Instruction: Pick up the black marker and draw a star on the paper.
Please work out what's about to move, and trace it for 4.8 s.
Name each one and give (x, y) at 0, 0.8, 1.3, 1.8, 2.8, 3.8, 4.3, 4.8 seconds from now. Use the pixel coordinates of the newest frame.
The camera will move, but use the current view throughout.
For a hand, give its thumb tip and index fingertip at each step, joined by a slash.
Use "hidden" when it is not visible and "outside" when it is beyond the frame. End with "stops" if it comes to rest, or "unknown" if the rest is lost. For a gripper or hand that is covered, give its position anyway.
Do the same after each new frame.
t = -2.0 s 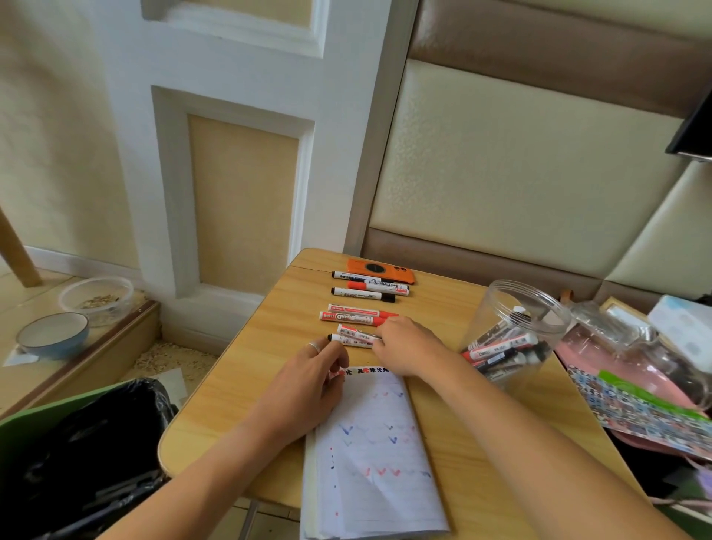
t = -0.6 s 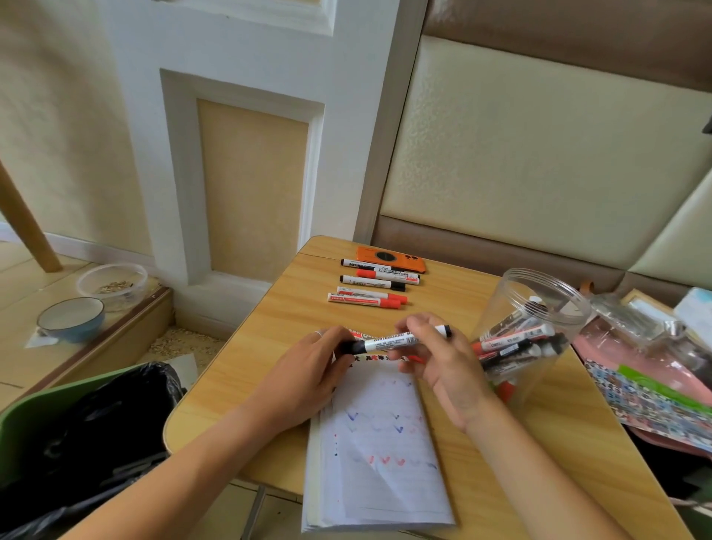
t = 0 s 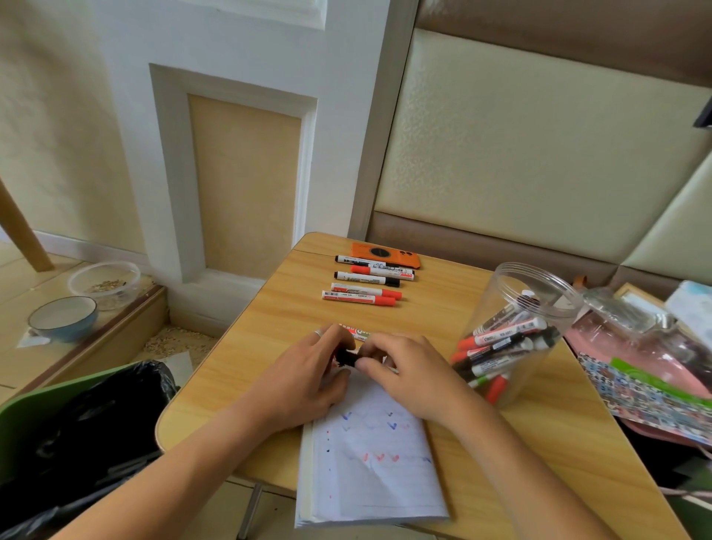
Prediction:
black-capped white marker: (380, 361) (357, 360) (355, 360) (369, 345) (397, 335) (390, 339) stops
black marker cap: (346, 357) (333, 349) (317, 334) (316, 341) stops
left hand: (349, 370)/(354, 353) (338, 348)/(342, 353) (321, 330)/(324, 322) (337, 363)/(321, 323) (342, 377)/(341, 341) (339, 380)/(346, 347) stops
right hand: (357, 359)/(362, 363) (346, 355)/(352, 353) (345, 356)/(354, 351) (376, 343)/(363, 341) (359, 338)/(365, 346) (357, 343)/(362, 352) stops

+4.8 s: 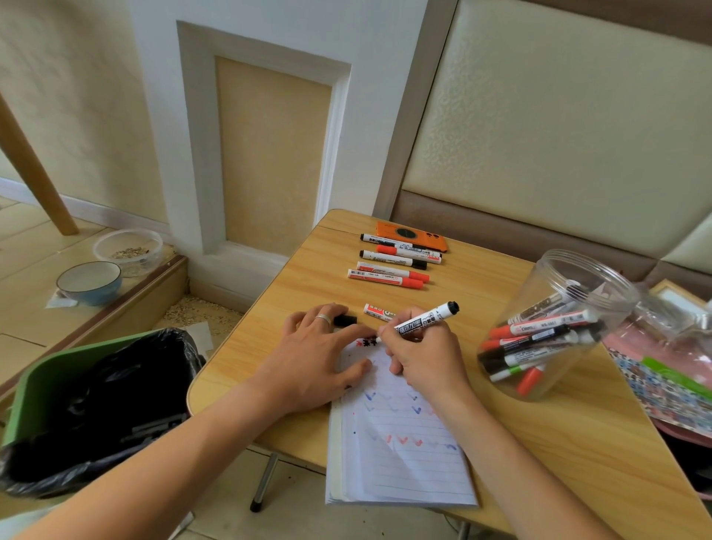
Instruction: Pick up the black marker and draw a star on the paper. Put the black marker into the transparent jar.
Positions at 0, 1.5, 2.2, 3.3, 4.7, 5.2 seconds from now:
black-capped white marker: (419, 322) (416, 325) (372, 329) (390, 327) (540, 300) hidden
left hand: (370, 361)/(376, 328) (352, 332)/(361, 305) (372, 335)/(373, 318) (375, 354)/(370, 297) (375, 360)/(367, 332) (376, 358)/(368, 332)
right hand: (383, 327)/(387, 334) (384, 314)/(385, 324) (388, 317)/(379, 328) (403, 310)/(405, 307) (553, 242)/(549, 266) (517, 253)/(548, 261)

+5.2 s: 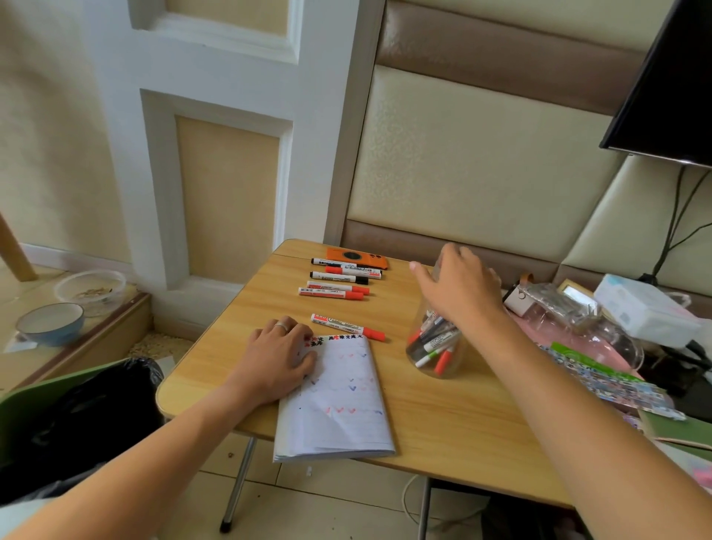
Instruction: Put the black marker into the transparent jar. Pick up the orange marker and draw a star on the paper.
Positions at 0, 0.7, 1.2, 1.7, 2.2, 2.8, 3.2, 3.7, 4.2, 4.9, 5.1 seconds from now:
orange-capped white marker: (348, 327) (344, 329) (348, 315) (347, 343) (327, 345) (325, 343) (324, 342) (326, 347) (327, 347) (350, 331) (377, 325)
orange marker cap: (374, 334) (343, 332) (319, 330) (318, 335) hidden hidden hidden (292, 318) (298, 321) (300, 315) (300, 315)
left hand: (316, 351)/(314, 336) (315, 353)/(320, 342) (318, 338)/(317, 338) (311, 335)/(313, 338) (315, 326)/(317, 336) (312, 325)/(306, 343) (311, 320)/(306, 338) (300, 319)/(302, 316) (312, 318)/(308, 312) (315, 355)/(301, 327) (314, 356)/(310, 327)
right hand: (415, 259)/(442, 264) (353, 325)/(353, 324) (331, 316)/(329, 316) (347, 317)/(348, 326) (321, 337)/(319, 333) (312, 338)/(321, 337) (309, 335)/(324, 338) (311, 337)/(330, 345) (310, 337)/(328, 346) (347, 316)/(337, 296) (335, 314)/(337, 312)

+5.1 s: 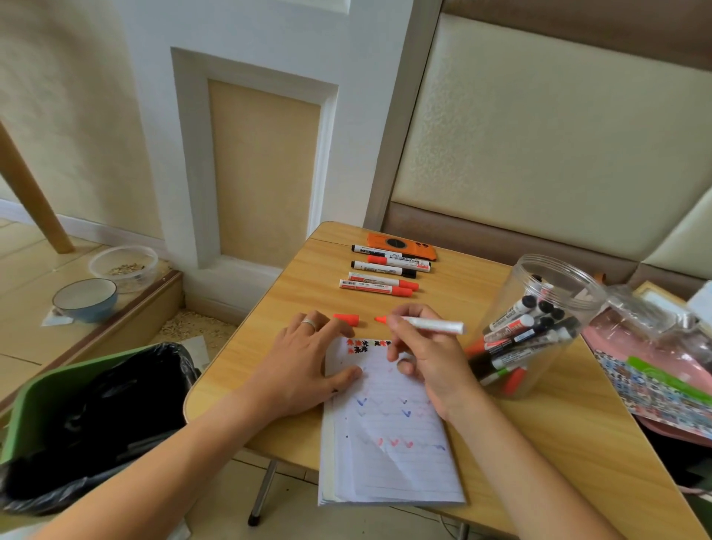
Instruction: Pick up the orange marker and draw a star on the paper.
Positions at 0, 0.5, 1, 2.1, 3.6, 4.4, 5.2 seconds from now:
orange-capped white marker: (423, 324) (417, 332) (412, 333) (411, 332) (417, 336) (418, 334) (405, 330)
orange marker cap: (347, 320) (347, 320) (347, 320) (347, 320) (348, 319) (362, 327) (361, 337)
left hand: (362, 368)/(357, 332) (361, 367)/(364, 339) (360, 366)/(366, 342) (359, 366)/(368, 340) (351, 317)/(347, 306) (360, 330)/(367, 322) (364, 343)/(374, 331)
right hand: (388, 319)/(390, 317) (383, 334)/(390, 341) (379, 338)/(388, 345) (380, 334)/(387, 341) (383, 330)/(388, 343) (383, 322)/(383, 325) (392, 324)/(402, 320)

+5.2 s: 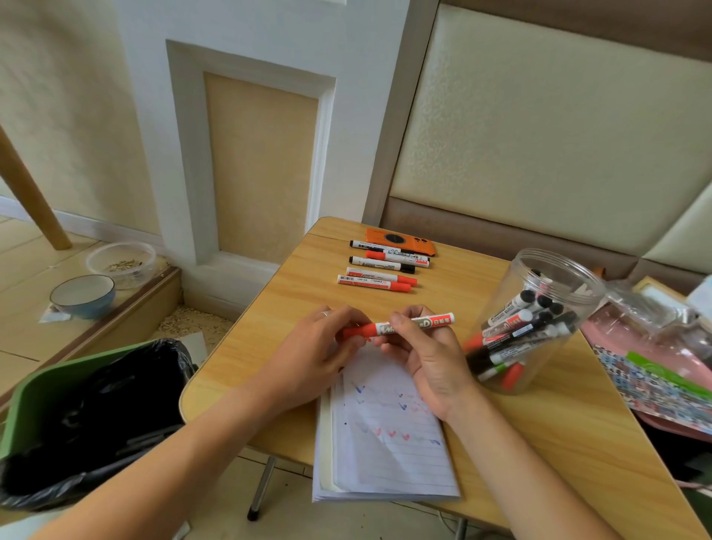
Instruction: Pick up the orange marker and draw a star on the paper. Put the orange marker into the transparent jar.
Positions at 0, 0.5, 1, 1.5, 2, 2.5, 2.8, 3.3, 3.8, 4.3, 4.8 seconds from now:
orange-capped white marker: (403, 325) (373, 332) (365, 336) (367, 333) (491, 261) (588, 240) (565, 262) hidden hidden hidden hidden
orange marker cap: (358, 332) (341, 326) (334, 335) (336, 334) (452, 291) (540, 267) (534, 293) hidden hidden hidden hidden
slim orange-capped white marker: (382, 275) (382, 275) (382, 275) (382, 275) (382, 275) (382, 275) (382, 275) (382, 275) (382, 275) (364, 273) (361, 274)
black-capped white marker: (383, 264) (383, 264) (383, 264) (383, 264) (383, 264) (383, 264) (383, 264) (383, 264) (383, 264) (364, 262) (360, 272)
left hand: (361, 338)/(371, 327) (357, 331)/(357, 326) (364, 343)/(368, 331) (368, 339)/(368, 329) (363, 352)/(360, 313) (372, 358)/(374, 337) (370, 353)/(375, 333) (365, 345)/(370, 330) (360, 321)/(361, 310) stops
right hand: (389, 319)/(399, 315) (389, 318)/(387, 326) (383, 321)/(381, 342) (387, 319)/(384, 329) (518, 226)/(518, 234) (633, 208)/(637, 211) (596, 227)/(590, 234) (515, 247)/(527, 254) (388, 282)/(391, 267) (364, 253)/(383, 239) (368, 263)/(382, 251)

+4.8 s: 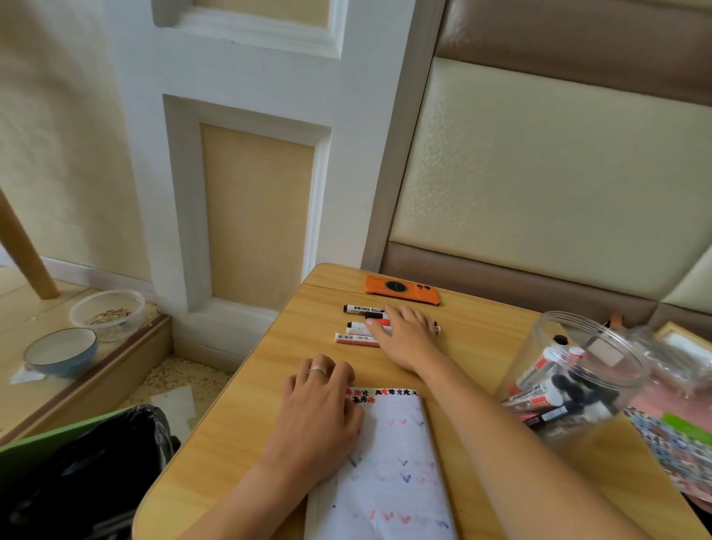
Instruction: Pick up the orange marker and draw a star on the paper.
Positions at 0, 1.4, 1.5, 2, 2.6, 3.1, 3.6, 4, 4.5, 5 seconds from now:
orange-capped white marker: (360, 340) (381, 378) (394, 365) (407, 409) (388, 420) (384, 426) (380, 431) (377, 436) (409, 420) (424, 390)
orange marker cap: hidden hidden hidden (366, 408) hidden hidden hidden (305, 388) hidden hidden
slim orange-capped white marker: (360, 331) (383, 416) (388, 436) stops
black-capped white marker: (359, 326) hidden hidden (379, 384) stops
orange-capped white marker: (395, 325) (414, 408) (419, 429) stops
black-capped white marker: (369, 311) (367, 353) stops
left hand: (352, 396)/(355, 379) (357, 380)/(349, 346) (370, 394)/(361, 361) (356, 412)/(361, 407) (378, 411)/(373, 419) (369, 413)/(354, 433) (353, 389)/(350, 401) (317, 382)/(309, 375) (356, 425)/(333, 370) (359, 426)/(340, 377)
right hand: (368, 317)/(383, 302) (380, 377)/(381, 360) (393, 368)/(397, 357) (441, 373)/(425, 386) (384, 423)/(387, 418) (364, 428)/(371, 418) (362, 422)/(375, 420) (357, 428)/(371, 417) (405, 388)/(397, 373) (399, 372)/(392, 381)

